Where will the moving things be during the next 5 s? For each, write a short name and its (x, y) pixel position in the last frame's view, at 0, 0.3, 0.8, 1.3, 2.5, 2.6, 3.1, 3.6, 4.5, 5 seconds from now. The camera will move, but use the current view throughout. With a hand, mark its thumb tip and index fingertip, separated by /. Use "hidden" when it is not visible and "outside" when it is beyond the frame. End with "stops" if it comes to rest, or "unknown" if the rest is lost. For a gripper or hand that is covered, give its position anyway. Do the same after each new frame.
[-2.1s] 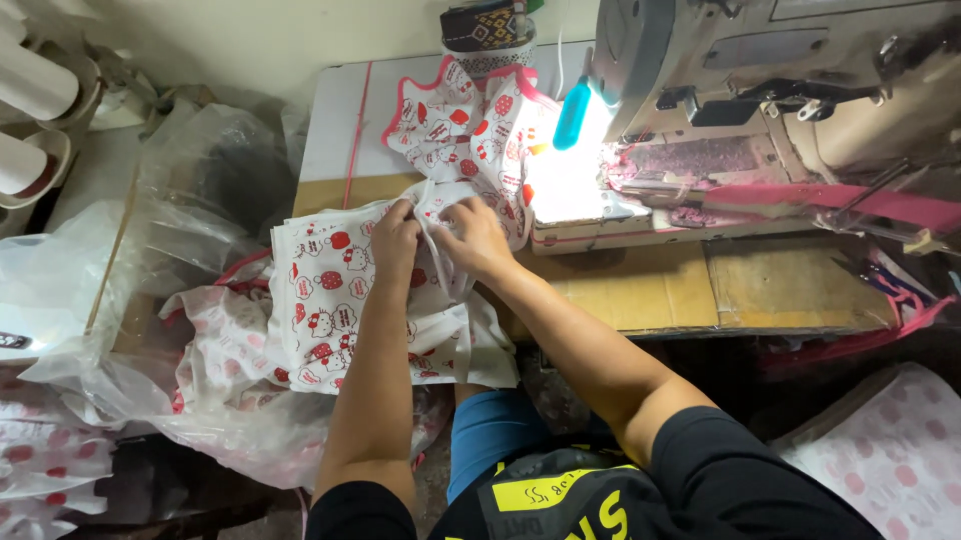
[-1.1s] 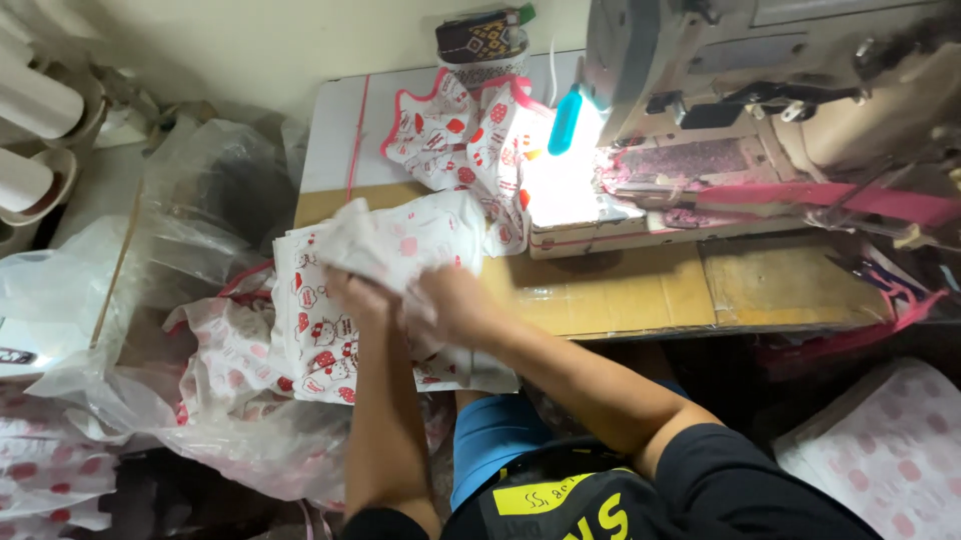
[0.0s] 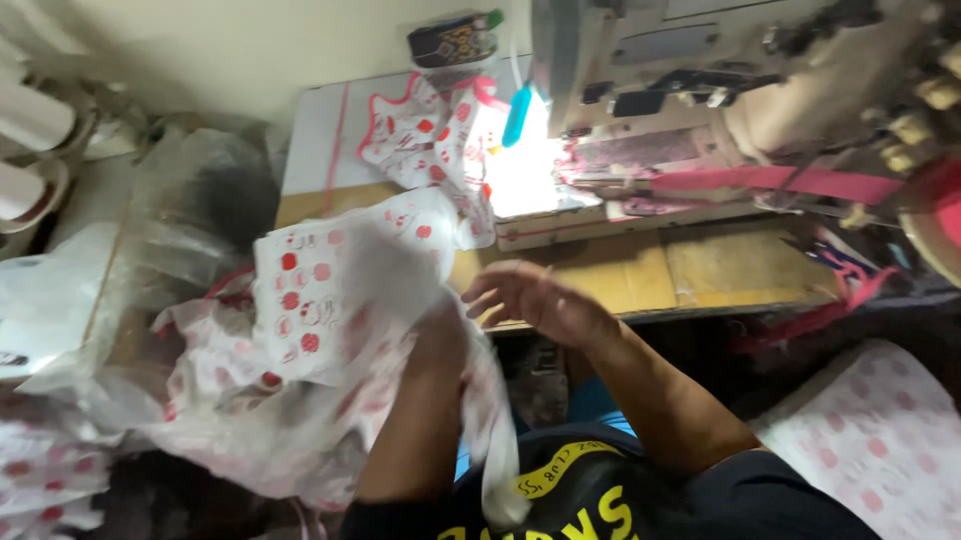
white fabric piece with red cartoon print: (413, 337) (513, 287) (509, 277) (520, 281) (492, 222) (497, 219) (502, 223) (477, 202) (502, 221) (504, 243)
left hand: (465, 223)/(465, 204) (556, 229)/(568, 198) (563, 229)/(564, 192) (548, 222)/(568, 200) (529, 237)/(542, 210) (539, 227)/(545, 202) (531, 178)/(497, 148) (549, 235)/(557, 204) (505, 312)/(512, 285) (480, 320)/(499, 292)
right hand: (536, 286)/(480, 287) (549, 255)/(541, 245) (551, 288)/(544, 280) (542, 266)/(539, 264) (531, 245)/(536, 240) (539, 243)/(542, 239) (537, 213)/(531, 221) (541, 263)/(533, 265) (547, 261)/(550, 254) (553, 272)/(560, 271)

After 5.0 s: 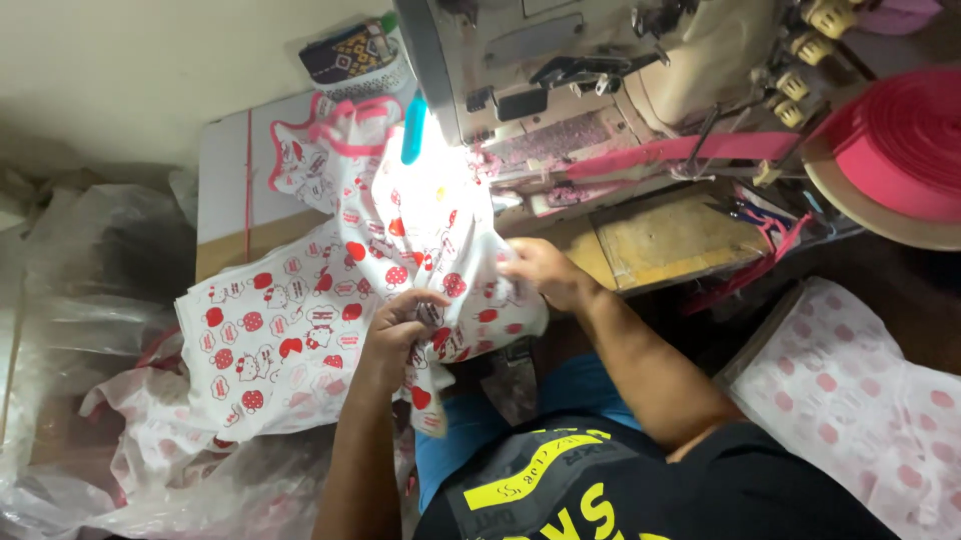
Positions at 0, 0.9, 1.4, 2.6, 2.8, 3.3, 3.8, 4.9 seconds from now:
white fabric piece with red cartoon print: (435, 255) (372, 189) (331, 179) (332, 155) stops
white fabric piece with red cartoon print: (278, 337) (278, 337) (278, 337) (365, 356) (370, 354) (308, 352) (429, 320) (467, 284)
left hand: (430, 337)/(445, 304) (475, 221)/(468, 192) (436, 176)/(408, 142) (354, 245)/(357, 244) (339, 250)/(343, 256) (273, 306)/(268, 284) (488, 243)/(481, 204) (458, 302)/(460, 275)
right hand: (495, 273)/(502, 271) (487, 225)/(492, 238) (481, 264)/(484, 274) (392, 264)/(371, 229) (371, 232)/(357, 206) (387, 377)/(389, 378) (484, 292)/(480, 291) (493, 262)/(498, 266)

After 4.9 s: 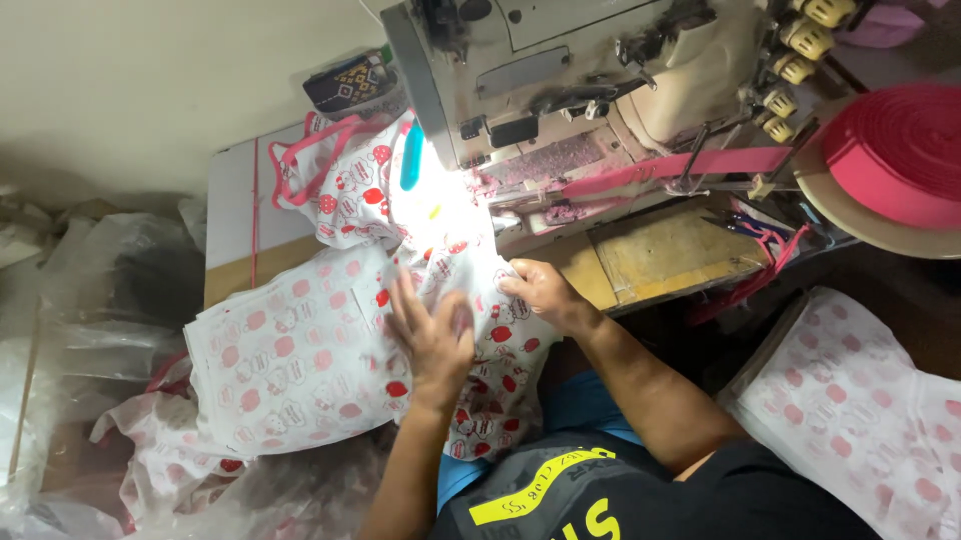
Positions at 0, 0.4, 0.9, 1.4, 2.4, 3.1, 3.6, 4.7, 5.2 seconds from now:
white fabric piece with red cartoon print: (468, 307) (472, 313) (426, 273) (433, 268) (419, 244) (443, 284) (450, 277) (368, 180) (361, 192)
left hand: (461, 324)/(463, 297) (437, 264)/(444, 257) (476, 252)/(469, 223) (451, 200)/(409, 173) (476, 289)/(474, 263) (440, 349)/(451, 315) (442, 324)/(459, 286) (467, 210)/(446, 183) (410, 254)/(412, 264)
right hand: (495, 283)/(500, 288) (515, 255)/(518, 257) (480, 259)/(481, 261) (466, 279)/(472, 276) (480, 261)/(479, 262) (495, 305)/(495, 293) (524, 275)/(524, 274) (497, 272)/(488, 271) unknown

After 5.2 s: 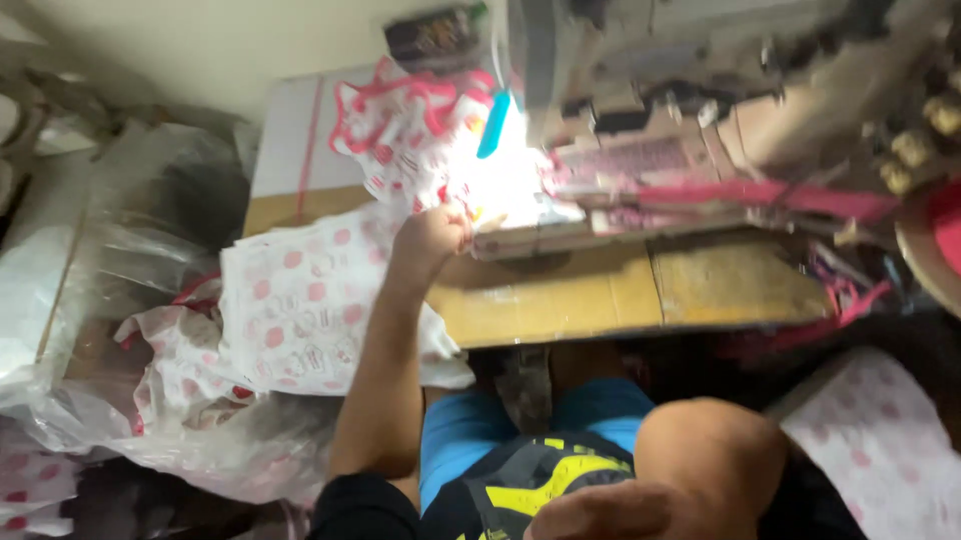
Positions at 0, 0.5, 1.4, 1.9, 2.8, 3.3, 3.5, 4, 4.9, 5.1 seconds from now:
white fabric piece with red cartoon print: (435, 158) (439, 138) stops
white fabric piece with red cartoon print: (323, 307) (323, 307) (353, 305) (406, 417) (386, 323) (432, 330) (412, 313) (406, 331) (305, 334) (415, 336)
left hand: (462, 229)/(462, 240) (401, 215)/(401, 213) (380, 239)/(384, 243) (418, 305)/(415, 306) (323, 258)/(330, 250) (393, 262)/(388, 259) (353, 274)/(352, 257) (356, 292)/(342, 285) (224, 338)/(237, 285) (468, 224)/(467, 203)

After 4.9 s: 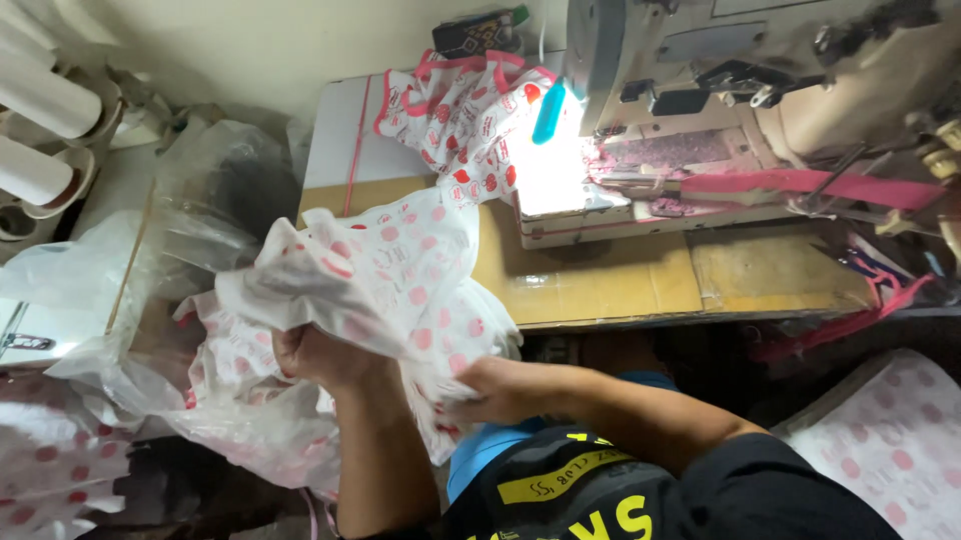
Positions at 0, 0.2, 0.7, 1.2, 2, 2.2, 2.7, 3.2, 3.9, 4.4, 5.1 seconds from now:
white fabric piece with red cartoon print: (353, 307) (452, 317) (499, 300) (530, 307) (545, 274) (549, 270) (531, 245) (535, 247) (511, 220) (508, 213) (537, 234)
left hand: (287, 302)/(298, 255) (506, 212)/(505, 193) (588, 241)/(599, 199) (575, 233)/(588, 211) (546, 278)/(551, 268) (526, 308)/(531, 303) (547, 217)/(541, 200) (569, 198)/(550, 169) (585, 235)/(604, 191) (575, 234)/(590, 207) (534, 314)/(547, 265)
right hand: (447, 415)/(466, 413) (552, 304)/(531, 304) (576, 287)/(567, 275) (573, 247)/(572, 239) (585, 265)/(588, 262) (608, 257)/(612, 260) (556, 243)/(559, 240) (572, 223)/(572, 229) (569, 270)/(554, 256) (569, 253)/(563, 256) (579, 270)/(581, 262)

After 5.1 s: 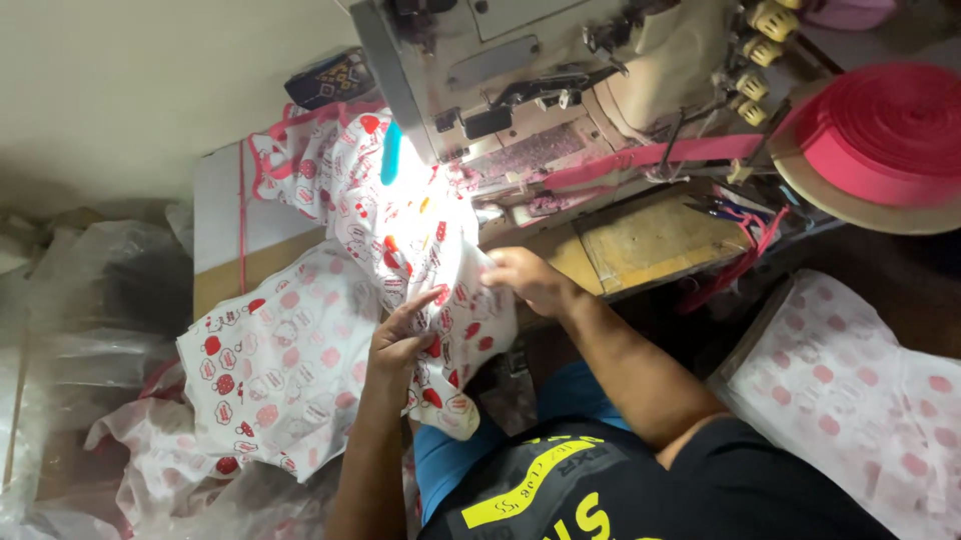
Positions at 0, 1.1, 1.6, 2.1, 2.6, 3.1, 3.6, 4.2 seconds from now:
white fabric piece with red cartoon print: (423, 262) (385, 196) (361, 207) (362, 187) stops
white fabric piece with red cartoon print: (297, 357) (297, 357) (297, 357) (296, 356) (372, 372) (343, 333) (378, 359) (405, 330)
left hand: (441, 340)/(441, 289) (460, 229)/(445, 199) (356, 221)/(353, 210) (364, 366)/(366, 366) (339, 272)/(336, 265) (297, 284)/(297, 273) (401, 277)/(393, 287) (480, 247)/(476, 213)
right hand: (477, 283)/(477, 275) (470, 240)/(469, 247) (483, 268)/(479, 272) (378, 288)/(372, 278) (375, 267)/(369, 242) (339, 347)/(350, 316) (451, 357)/(450, 363) (485, 265)/(481, 272)

